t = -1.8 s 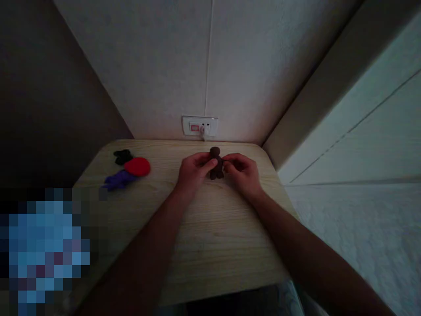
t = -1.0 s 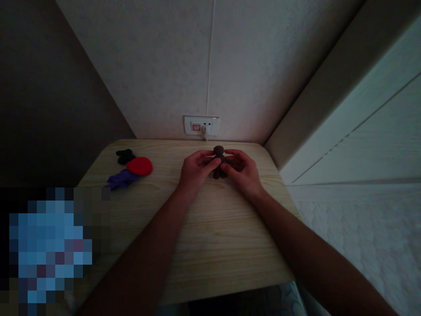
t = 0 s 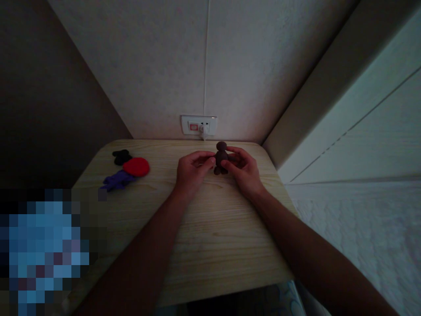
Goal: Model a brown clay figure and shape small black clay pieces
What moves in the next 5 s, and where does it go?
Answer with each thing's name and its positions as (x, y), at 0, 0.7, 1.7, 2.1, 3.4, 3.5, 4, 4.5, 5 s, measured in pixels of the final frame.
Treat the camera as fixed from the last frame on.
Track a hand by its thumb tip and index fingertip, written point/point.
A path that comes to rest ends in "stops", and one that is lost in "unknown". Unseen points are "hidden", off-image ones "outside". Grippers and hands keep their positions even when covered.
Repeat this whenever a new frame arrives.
right hand: (220, 162)/(225, 148) (220, 163)/(224, 148) (220, 163)/(226, 152) (219, 164)/(225, 152) (221, 161)/(228, 154) (222, 160)/(227, 154) (225, 159)/(224, 157) stops

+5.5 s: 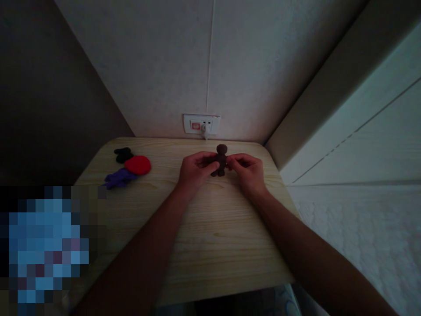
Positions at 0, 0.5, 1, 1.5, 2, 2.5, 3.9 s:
brown clay figure: (221, 161) (221, 159) (222, 161) (221, 158) (214, 153) (217, 154) (218, 156)
left hand: (222, 163)/(218, 156) (221, 162)/(217, 155) (224, 164)/(218, 156) (221, 160)/(218, 154) (215, 154)/(210, 149) (216, 154)/(212, 150) (220, 155)/(215, 151)
right hand: (226, 159)/(227, 160) (229, 157)/(227, 158) (228, 158)/(227, 160) (228, 157)/(228, 155) (218, 167)/(219, 164) (215, 172)/(220, 156) (214, 172)/(221, 156)

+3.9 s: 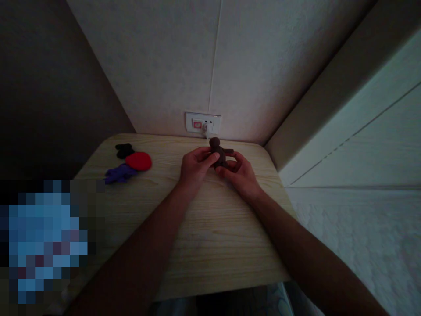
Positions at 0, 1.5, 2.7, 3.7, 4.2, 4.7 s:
right hand: (215, 170)/(222, 155) (213, 172)/(221, 154) (215, 167)/(218, 171) (216, 167)/(220, 170) (216, 166)/(222, 168) (225, 157)/(223, 158)

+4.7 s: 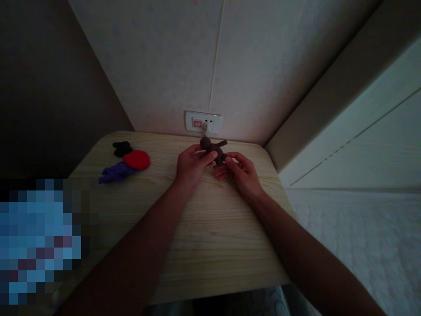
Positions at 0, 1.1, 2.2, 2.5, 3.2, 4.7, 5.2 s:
brown clay figure: (215, 151) (215, 151) (213, 152) (222, 165) (217, 174) (214, 187) (213, 188)
left hand: (219, 153)/(210, 148) (219, 152)/(210, 148) (218, 149)/(213, 147) (229, 160)/(225, 162) (208, 148)/(210, 153) (193, 145)/(199, 148) unknown
right hand: (225, 157)/(223, 158) (219, 165)/(221, 163) (230, 158)/(227, 155) (233, 153)/(228, 152) (220, 167)/(221, 158) (215, 177)/(212, 171) (129, 138)/(134, 127)

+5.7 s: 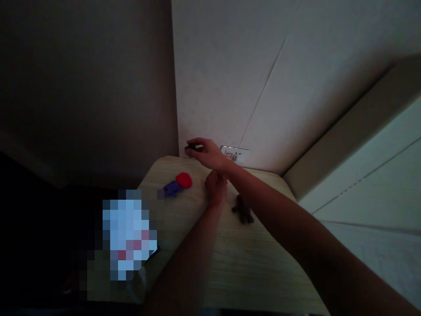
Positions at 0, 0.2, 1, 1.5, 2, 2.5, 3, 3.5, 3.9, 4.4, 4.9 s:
black clay lump: (193, 147) (246, 167) (249, 182) (250, 182) (251, 182) (247, 181) (249, 180) (249, 180) (247, 181) (249, 183) (246, 180)
left hand: (223, 168)/(225, 171) (230, 169)/(232, 172) (252, 184)/(247, 179) (254, 181)/(250, 178) (253, 182)/(248, 178) (249, 178)/(246, 176) (250, 183)/(245, 175) (250, 181)/(246, 174) (250, 181)/(248, 181) (251, 175)/(246, 182) (251, 182)/(242, 171)
right hand: (188, 153)/(187, 146) (249, 162)/(244, 157) (253, 184)/(250, 177) (258, 183)/(254, 178) (256, 185)/(254, 181) (250, 186)/(251, 184) (248, 182)/(247, 183) (252, 180)/(254, 178) (249, 187)/(251, 182) (252, 185)/(253, 180) (252, 184)/(251, 175)

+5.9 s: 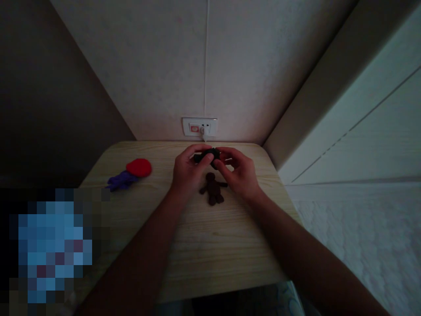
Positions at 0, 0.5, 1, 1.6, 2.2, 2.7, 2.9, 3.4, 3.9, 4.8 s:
black clay lump: (210, 156) (215, 160) (214, 157) (220, 155) (219, 158) (210, 154) (212, 157) stops
left hand: (212, 155)/(210, 148) (215, 153)/(215, 159) (214, 154)/(213, 152) (223, 167)/(216, 149) (217, 155)/(217, 153) (220, 157)/(213, 151) (219, 158)/(214, 150) (215, 158)/(211, 146) stops
right hand: (213, 161)/(215, 151) (217, 158)/(216, 158) (213, 161)/(216, 151) (221, 155)/(227, 150) (222, 154)/(222, 162) (217, 155)/(221, 167) (218, 154)/(222, 166) (215, 157)/(223, 157) (217, 155)/(221, 154) (214, 162)/(214, 155)

